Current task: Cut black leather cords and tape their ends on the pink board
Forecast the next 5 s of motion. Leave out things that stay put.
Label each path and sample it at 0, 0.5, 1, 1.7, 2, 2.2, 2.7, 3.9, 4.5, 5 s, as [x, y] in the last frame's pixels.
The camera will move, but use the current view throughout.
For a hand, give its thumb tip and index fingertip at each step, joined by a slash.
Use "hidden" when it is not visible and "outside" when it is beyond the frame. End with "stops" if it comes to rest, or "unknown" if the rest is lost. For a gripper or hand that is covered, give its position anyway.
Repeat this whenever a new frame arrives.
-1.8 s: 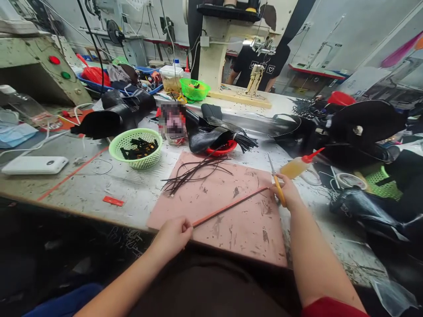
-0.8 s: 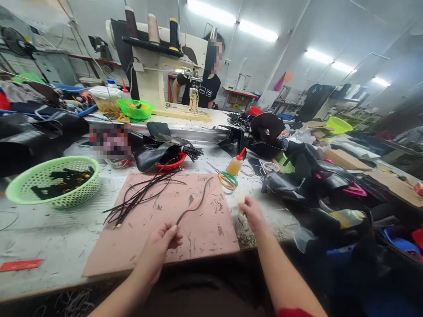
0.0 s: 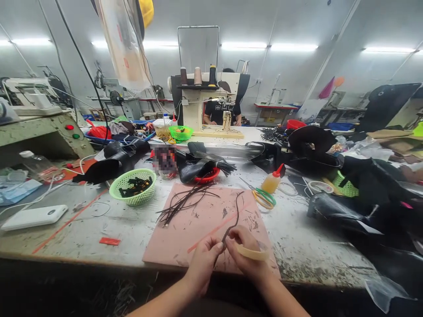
yellow and green handled scissors: [260, 196] [260, 196] [260, 196] [260, 196] [260, 196] [260, 196] [260, 196] [260, 196] [252, 191] [228, 210]
roll of beige masking tape: [252, 251] [249, 248] [250, 248] [251, 247] [250, 245] [253, 247] [255, 245] [289, 224] [292, 232] [295, 239]
long black leather cords: [229, 229] [229, 225] [222, 224] [238, 229] [244, 241] [244, 249] [227, 234] [199, 220] [165, 220] [143, 248]
left hand: [225, 241]/[221, 248] [226, 238]/[222, 242] [224, 241]/[226, 246] [228, 241]/[219, 247] [226, 241]/[223, 247] [229, 244]/[234, 245] [233, 249]/[226, 255] [212, 197]/[206, 204] [182, 192]/[180, 198] [158, 219]/[158, 225]
right hand: [227, 240]/[228, 240] [227, 241]/[232, 241] [226, 239]/[229, 235] [227, 244]/[224, 242] [227, 240]/[230, 244] [230, 243]/[228, 246] [231, 245]/[237, 248] [281, 229]/[278, 228] [256, 195]/[253, 188] [237, 214]/[235, 199]

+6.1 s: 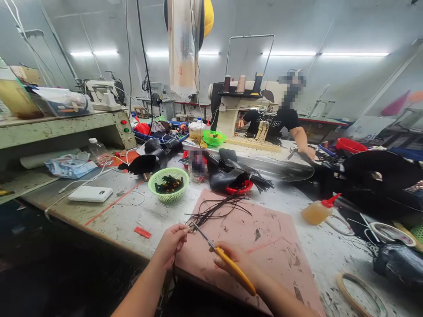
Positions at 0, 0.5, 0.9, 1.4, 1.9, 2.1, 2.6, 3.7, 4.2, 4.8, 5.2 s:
yellow and green handled scissors: [223, 255] [258, 250] [276, 251] [308, 221] [303, 225] [304, 224] [303, 224] [308, 213] stops
roll of beige masking tape: [362, 297] [362, 297] [362, 297] hidden hidden hidden hidden hidden hidden [335, 296] [318, 295]
long black leather cords: [176, 251] [233, 254] [242, 256] [250, 246] [251, 248] [256, 248] [257, 246] hidden hidden [280, 236] [277, 250]
left hand: [191, 228]/[190, 232] [238, 259]/[232, 259] [238, 267]/[229, 269] [219, 260]/[215, 264] [219, 264]/[217, 268] [218, 267]/[218, 272] [225, 264]/[221, 267] unknown
right hand: [214, 261]/[211, 254] [237, 258]/[236, 231] [258, 247]/[253, 228] [297, 225]/[294, 212] [298, 228]/[295, 214] [298, 229]/[297, 216] [298, 225]/[297, 212] unknown

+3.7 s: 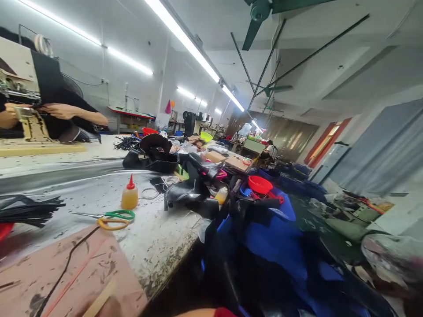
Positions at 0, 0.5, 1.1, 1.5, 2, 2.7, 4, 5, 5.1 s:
roll of beige masking tape: hidden hidden outside outside outside outside outside [145, 261] [145, 261]

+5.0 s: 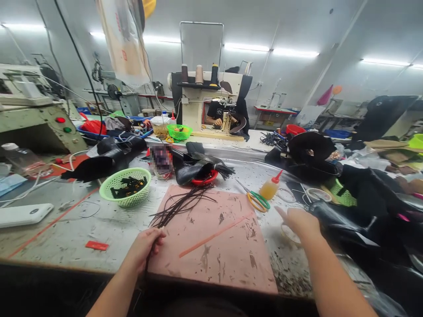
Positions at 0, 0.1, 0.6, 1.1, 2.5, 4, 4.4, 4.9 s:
yellow and green handled scissors: [254, 199] [254, 199] [231, 218] [180, 255] [268, 214] [257, 209] [251, 195] [252, 197]
long black leather cords: [150, 251] [145, 255] [142, 260] [133, 265] [214, 242] [220, 236] [204, 217] [209, 215]
left hand: [165, 228]/[164, 235] [162, 231]/[163, 237] [158, 232]/[159, 237] [152, 234]/[152, 240] [178, 266]/[177, 267] [178, 262]/[179, 265] [182, 237]/[178, 239] [197, 233]/[192, 231]
right hand: [274, 207]/[282, 219] [267, 201]/[268, 203] [226, 218]/[221, 205] [175, 262]/[170, 255] [259, 215]/[258, 203] [258, 213]/[255, 201] [248, 193]/[251, 190] [276, 225]/[285, 225]

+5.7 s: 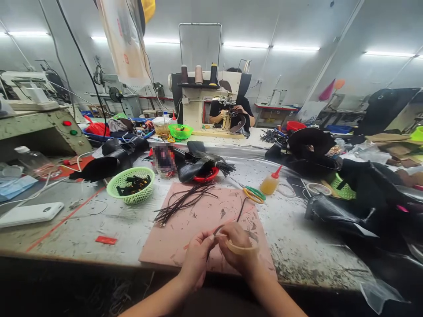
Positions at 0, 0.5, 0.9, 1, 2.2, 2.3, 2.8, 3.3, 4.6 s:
yellow and green handled scissors: [251, 193] [251, 193] [251, 193] [251, 193] [251, 193] [251, 193] [251, 193] [251, 193] [178, 242]
roll of beige masking tape: [242, 248] [244, 243] [244, 242] [245, 242] [247, 242] [248, 241] [249, 248] [288, 216] [287, 227]
long black leather cords: [221, 228] [222, 222] [220, 220] [220, 220] [241, 237] [238, 227] [241, 239] [194, 224] [145, 248]
left hand: [217, 235]/[215, 239] [217, 234]/[214, 237] [217, 236]/[218, 238] [217, 237]/[219, 238] [221, 244]/[220, 251] [222, 246]/[226, 248] [221, 244]/[220, 253] [197, 223]/[194, 228] [159, 225]/[158, 228]
right hand: [220, 236]/[219, 238] [220, 235]/[224, 235] [219, 234]/[225, 234] [219, 234]/[224, 234] [223, 245]/[221, 245] [224, 246]/[219, 245] [223, 241]/[220, 244] [272, 220]/[272, 220] [180, 249]/[178, 244]

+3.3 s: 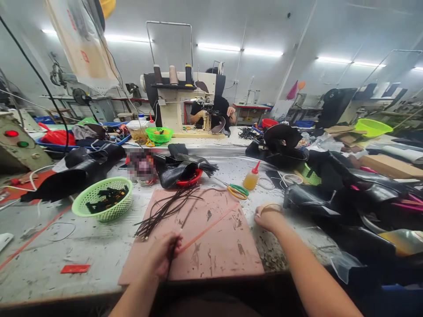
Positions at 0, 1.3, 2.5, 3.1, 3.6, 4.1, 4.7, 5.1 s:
yellow and green handled scissors: [234, 190] [152, 262] [173, 254] [241, 199] [243, 200] [242, 203] [234, 189] [238, 191]
roll of beige masking tape: [269, 210] [269, 221] stops
long black leather cords: [178, 233] [123, 272] [181, 263] [203, 236] [209, 233] [209, 235] [185, 225] [193, 222]
left hand: [182, 233]/[179, 238] [138, 242]/[138, 246] [181, 266]/[178, 265] [168, 264]/[165, 271] [167, 267]/[168, 272] [168, 269]/[169, 273] [178, 236]/[176, 241] [185, 239]/[183, 244]
right hand: [256, 215]/[256, 215] [164, 265]/[162, 260] [182, 264]/[172, 242] [241, 204]/[237, 192] [242, 206]/[238, 196] [242, 206]/[240, 196] [232, 188]/[237, 183] [258, 200]/[258, 201]

